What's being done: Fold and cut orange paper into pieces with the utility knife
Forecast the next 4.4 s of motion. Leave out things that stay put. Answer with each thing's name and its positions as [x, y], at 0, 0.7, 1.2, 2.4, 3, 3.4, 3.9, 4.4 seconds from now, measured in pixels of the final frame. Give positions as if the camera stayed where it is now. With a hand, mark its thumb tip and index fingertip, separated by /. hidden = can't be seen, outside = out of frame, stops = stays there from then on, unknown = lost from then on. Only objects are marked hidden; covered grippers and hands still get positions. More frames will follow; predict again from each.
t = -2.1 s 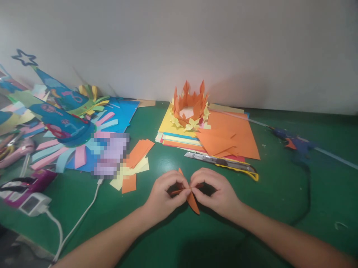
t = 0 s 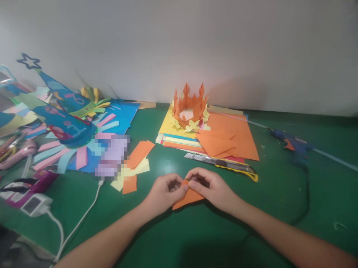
folded orange paper: [187, 196] [185, 192] [185, 179] [189, 186] [186, 191] [187, 189] [188, 187] [191, 190]
left hand: [189, 186]/[183, 191] [189, 182]/[187, 182] [184, 177]/[181, 172] [191, 188]/[185, 186] [190, 194]/[188, 192] [190, 190]/[190, 190] [186, 180]/[184, 181] [187, 182]/[187, 183]
right hand: [188, 182]/[187, 182] [189, 182]/[191, 184] [206, 173]/[190, 169] [193, 184]/[192, 187] [195, 188]/[194, 190] stops

